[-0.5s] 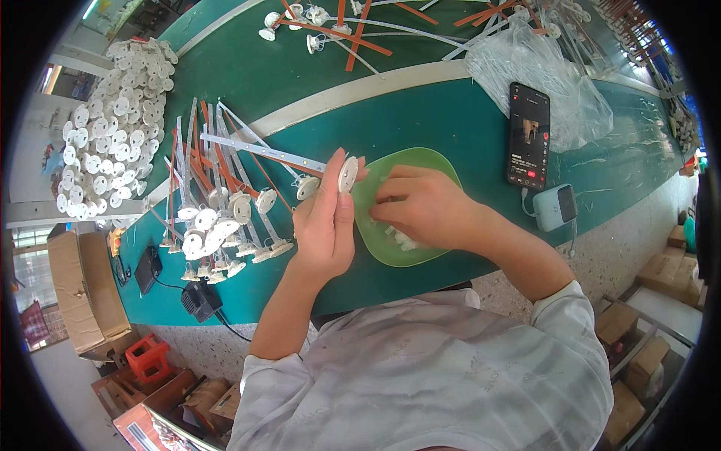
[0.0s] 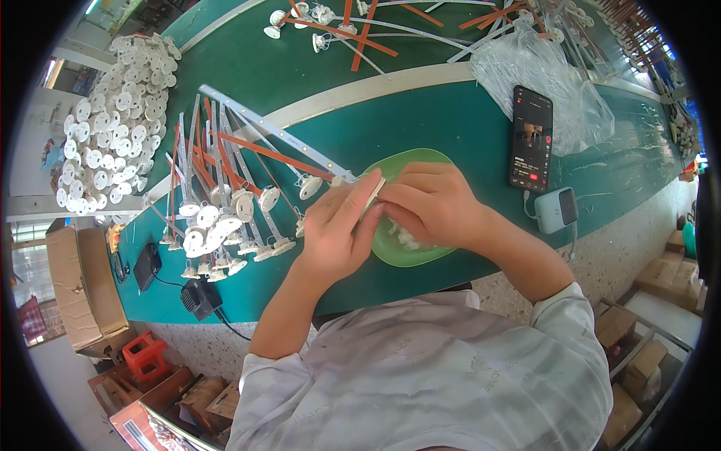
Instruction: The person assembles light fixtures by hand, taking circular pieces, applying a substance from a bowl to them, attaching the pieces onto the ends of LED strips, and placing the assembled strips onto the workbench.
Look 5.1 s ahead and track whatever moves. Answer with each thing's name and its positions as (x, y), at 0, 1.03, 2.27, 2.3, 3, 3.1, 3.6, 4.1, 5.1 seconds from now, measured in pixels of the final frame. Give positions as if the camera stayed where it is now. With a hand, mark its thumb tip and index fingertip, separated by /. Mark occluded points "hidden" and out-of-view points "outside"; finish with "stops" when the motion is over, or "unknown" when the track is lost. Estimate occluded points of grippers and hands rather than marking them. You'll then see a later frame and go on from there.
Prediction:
LED strip with round white base: (295, 142) (316, 137) (301, 159) (300, 152) (299, 129) (303, 134) (317, 155) (297, 152) (290, 126)
left hand: (379, 203)/(382, 168) (373, 202)/(364, 179) (378, 205)/(383, 164) (378, 204)/(382, 162) (381, 207)/(385, 170) (384, 207)/(385, 170) (383, 211)/(386, 168) (381, 215)/(384, 168) (382, 215)/(380, 182)
right hand: (392, 208)/(388, 197) (390, 201)/(393, 192) (399, 206)/(396, 197) (398, 206)/(394, 195) (400, 211)/(386, 200) (398, 211)/(388, 201) (399, 206)/(405, 205) (399, 206)/(405, 205) (398, 222)/(391, 206)

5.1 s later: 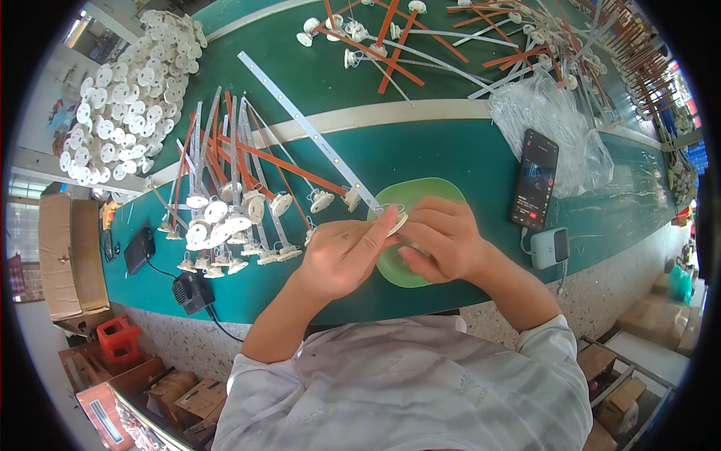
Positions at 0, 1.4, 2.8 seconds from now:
LED strip with round white base: (318, 139) (180, 186) hidden
orange-backed LED strip with round white base: (314, 32) (314, 32) (234, 72)
left hand: (392, 237)/(398, 206) (180, 247)/(191, 230) (304, 67)/(307, 41)
right hand: (406, 245)/(404, 229) (394, 248)/(411, 246) (394, 237)/(419, 240)

